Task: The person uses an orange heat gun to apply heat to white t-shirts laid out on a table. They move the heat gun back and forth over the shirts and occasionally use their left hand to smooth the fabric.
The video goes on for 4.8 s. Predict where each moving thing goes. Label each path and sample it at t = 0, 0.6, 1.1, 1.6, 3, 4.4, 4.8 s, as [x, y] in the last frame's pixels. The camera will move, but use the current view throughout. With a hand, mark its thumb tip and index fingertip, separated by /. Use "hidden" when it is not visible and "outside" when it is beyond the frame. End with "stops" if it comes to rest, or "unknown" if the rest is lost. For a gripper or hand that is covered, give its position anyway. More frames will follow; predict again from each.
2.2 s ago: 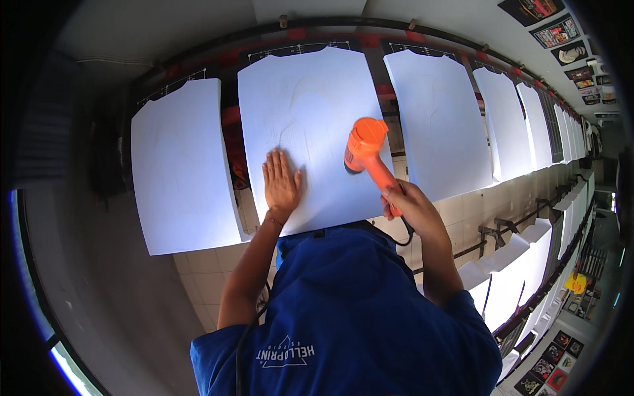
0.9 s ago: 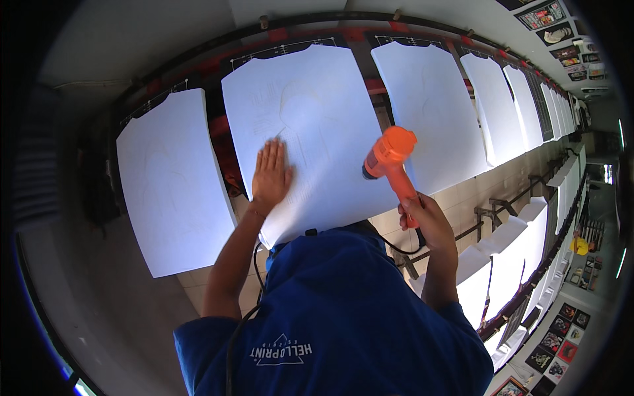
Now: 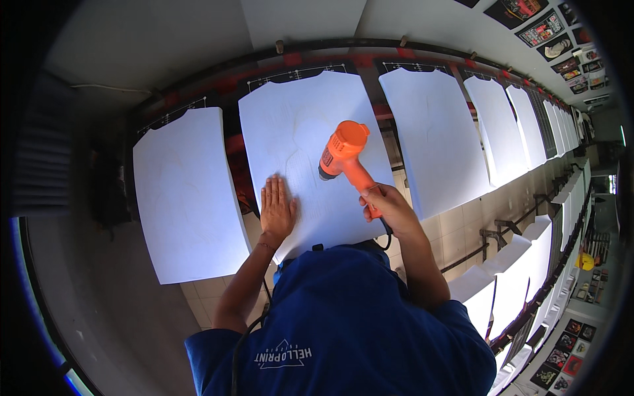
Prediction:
orange heat gun: [348, 157] [299, 147] [371, 155] [478, 169] [429, 75] [450, 83] [446, 94]
left hand: [294, 199]/[279, 179] [311, 232]/[301, 210] [291, 212]/[269, 200] [326, 210]/[302, 211] [392, 151]/[375, 134] stops
right hand: [364, 191]/[361, 195] [313, 181]/[313, 183] [386, 190]/[379, 195] [482, 197]/[476, 193] [442, 86]/[433, 91] [461, 95]/[453, 96] [460, 106]/[452, 109]

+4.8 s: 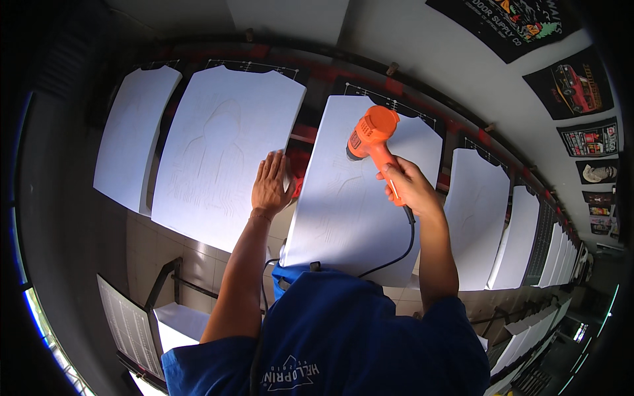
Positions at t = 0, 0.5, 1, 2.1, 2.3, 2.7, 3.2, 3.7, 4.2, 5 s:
orange heat gun: [375, 142] [353, 149] [389, 151] [416, 141] [422, 148] [426, 137] [443, 143] [437, 155] [445, 166] [430, 179]
right hand: [386, 165]/[379, 166] [368, 174]/[362, 170] [400, 175]/[394, 175] [424, 159]/[416, 162] [430, 167]/[423, 167] [431, 152]/[423, 153] [441, 157]/[435, 159] [444, 170]/[434, 172] [447, 182]/[439, 181] [436, 202]/[428, 201]

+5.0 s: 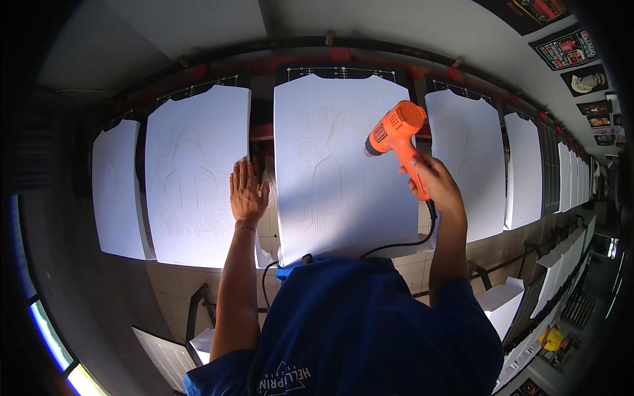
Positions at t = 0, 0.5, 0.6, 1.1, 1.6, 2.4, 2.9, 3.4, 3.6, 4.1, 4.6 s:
orange heat gun: [399, 137] [414, 148] [423, 154] [347, 152] [314, 167] [427, 160] [332, 162] [418, 169] [356, 169] [422, 178] [333, 182]
right hand: [412, 159]/[406, 160] [425, 170]/[418, 170] [427, 174]/[421, 175] [361, 176]/[354, 176] [326, 192]/[324, 188] [427, 177]/[422, 177] [344, 188]/[338, 186] [421, 189]/[415, 187] [364, 196]/[359, 194] [426, 198]/[419, 196] [343, 208]/[337, 205]

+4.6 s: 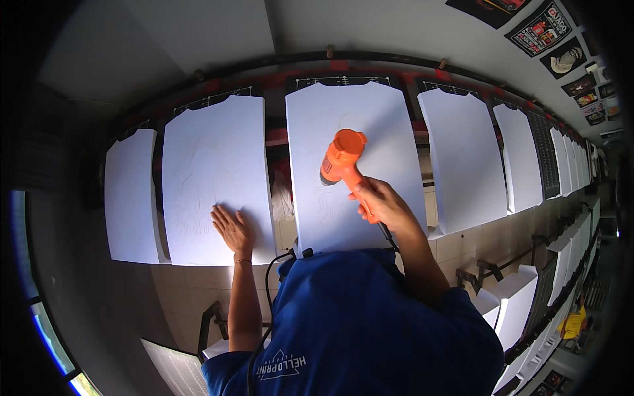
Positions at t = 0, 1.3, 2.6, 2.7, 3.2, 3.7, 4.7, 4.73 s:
orange heat gun: [346, 164] [392, 171] [325, 199] [323, 208] [342, 184] [353, 182] [375, 177] [374, 179]
left hand: [238, 212]/[218, 205] [215, 240]/[201, 254] unknown
right hand: [357, 185]/[351, 187] [406, 191]/[399, 191] [348, 217]/[342, 216] [348, 225]/[339, 221] [363, 208]/[356, 202] [372, 208]/[366, 199] [393, 202]/[386, 187] [394, 204]/[387, 190]

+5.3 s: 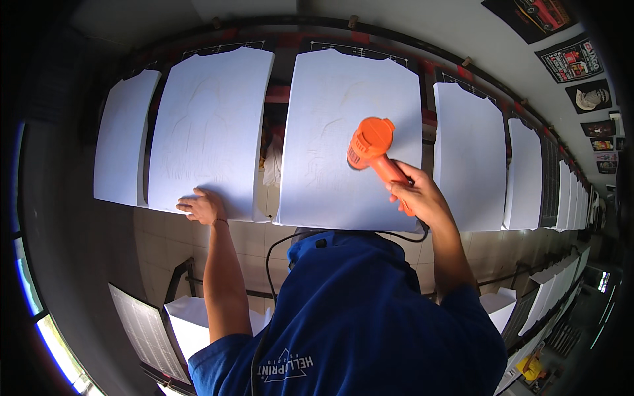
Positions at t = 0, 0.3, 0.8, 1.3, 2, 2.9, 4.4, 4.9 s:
orange heat gun: [373, 152] [377, 158] [384, 141] [394, 175] [419, 166] [423, 170] [470, 182] [520, 200]
left hand: [195, 189]/[179, 201] [196, 188]/[180, 200] [199, 186]/[180, 192] [405, 357]/[430, 302] [380, 178]/[413, 144] [332, 178]/[328, 152] [286, 155]/[264, 143] [329, 232]/[313, 226]
right hand: [389, 184]/[384, 168] [392, 190]/[387, 173] [394, 175]/[389, 161] [407, 207]/[403, 191] [420, 198]/[419, 182] [422, 200]/[423, 185] [467, 213]/[461, 203] [511, 225]/[510, 207]

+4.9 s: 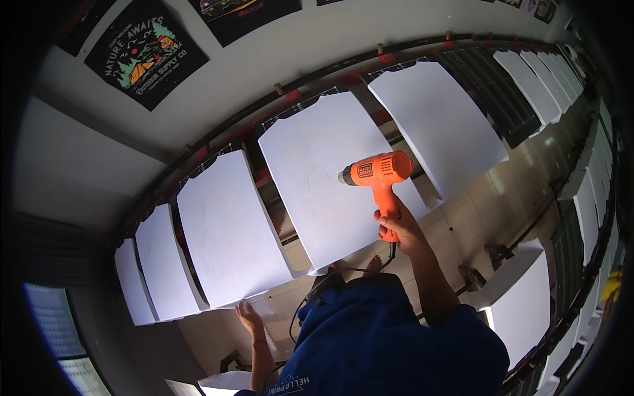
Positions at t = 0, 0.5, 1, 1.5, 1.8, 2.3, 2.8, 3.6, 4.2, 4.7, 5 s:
orange heat gun: [380, 178] [329, 118] [302, 114] [288, 115] [288, 125] [283, 131] [269, 127] [276, 152] [297, 125] [303, 109] [311, 112]
left hand: [245, 302]/[239, 301] outside [230, 380]/[254, 375] [398, 216]/[410, 198] [492, 244]/[504, 227] [417, 245]/[431, 238] [273, 241]/[276, 238] [279, 202]/[265, 191] stops
right hand: [380, 219]/[378, 195] [342, 143]/[341, 146] [314, 125]/[322, 133] [303, 129]/[310, 136] [305, 134]/[314, 139] [303, 138]/[311, 143] [285, 139]/[293, 145] [297, 161]/[305, 166] [318, 136]/[326, 142] [320, 123]/[327, 129] [328, 123]/[334, 130]

